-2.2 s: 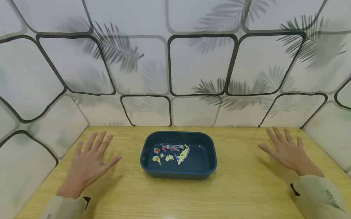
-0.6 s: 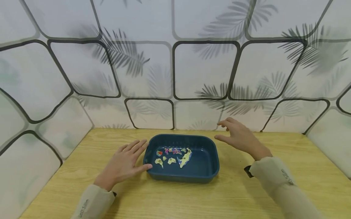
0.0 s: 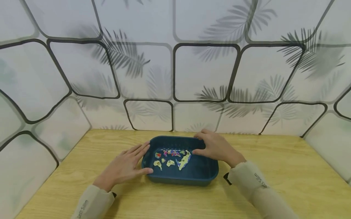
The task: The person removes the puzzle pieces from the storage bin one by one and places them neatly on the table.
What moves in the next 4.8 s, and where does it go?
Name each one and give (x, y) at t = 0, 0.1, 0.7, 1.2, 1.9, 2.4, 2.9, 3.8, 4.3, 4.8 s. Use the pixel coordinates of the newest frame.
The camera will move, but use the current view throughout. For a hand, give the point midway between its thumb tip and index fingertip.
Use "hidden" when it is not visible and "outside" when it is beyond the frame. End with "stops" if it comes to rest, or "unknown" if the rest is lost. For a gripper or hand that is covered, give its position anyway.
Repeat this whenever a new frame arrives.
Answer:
large cream and blue puzzle piece: (185, 160) (185, 160) (185, 160) (185, 160) (184, 161) (184, 160) (184, 160) (184, 157) (184, 154) (189, 150)
right hand: (193, 145) (191, 147) (186, 155) (185, 157) (185, 160) (185, 161) (184, 161) (183, 158) (183, 156) (187, 151)

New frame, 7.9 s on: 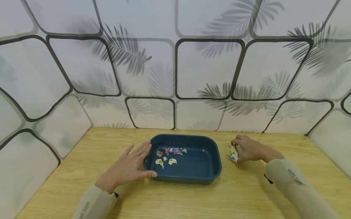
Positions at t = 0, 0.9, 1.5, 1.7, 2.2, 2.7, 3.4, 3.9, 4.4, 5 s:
right hand: (233, 154) (232, 144) (215, 137) (208, 135) (194, 137) (184, 142) (174, 152) (174, 156) (174, 158) (174, 160)

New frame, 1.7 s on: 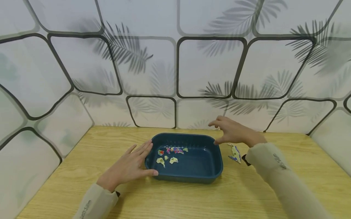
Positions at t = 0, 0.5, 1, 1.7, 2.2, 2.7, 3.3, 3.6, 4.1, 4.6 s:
right hand: (210, 134) (196, 136) (185, 141) (176, 151) (175, 155) (175, 157) (175, 159) stops

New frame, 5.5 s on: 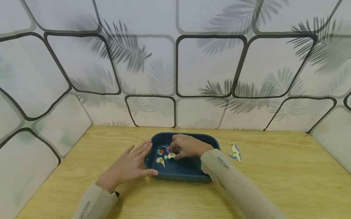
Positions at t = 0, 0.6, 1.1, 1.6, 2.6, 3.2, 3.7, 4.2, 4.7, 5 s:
small cream puzzle piece: (172, 156) (174, 149) (179, 144) (189, 140) (207, 138) (216, 140) (218, 142) (224, 142) (235, 145) (240, 147)
right hand: (172, 157) (176, 150) (180, 146) (190, 142) (208, 140) (218, 142) (219, 144) (225, 145) (235, 147) (241, 149)

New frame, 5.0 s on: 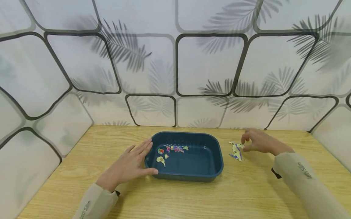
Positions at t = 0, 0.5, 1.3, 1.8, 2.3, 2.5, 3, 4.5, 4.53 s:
right hand: (241, 149) (246, 150) (227, 139) (207, 136) (194, 140) (192, 142) (188, 143) (186, 151) (186, 151)

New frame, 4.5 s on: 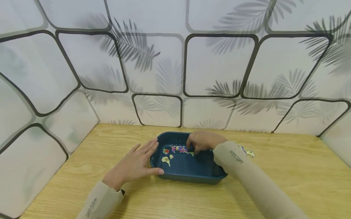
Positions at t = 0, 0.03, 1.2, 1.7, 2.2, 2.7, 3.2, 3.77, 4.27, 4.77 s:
tiny pale green puzzle piece: (192, 153) (192, 153) (192, 153) (192, 153) (191, 150) (196, 144) (203, 142) (214, 142) (223, 142) (234, 142)
right hand: (192, 152) (192, 152) (194, 154) (193, 153) (191, 151) (196, 145) (205, 144) (214, 143) (223, 143) (233, 144)

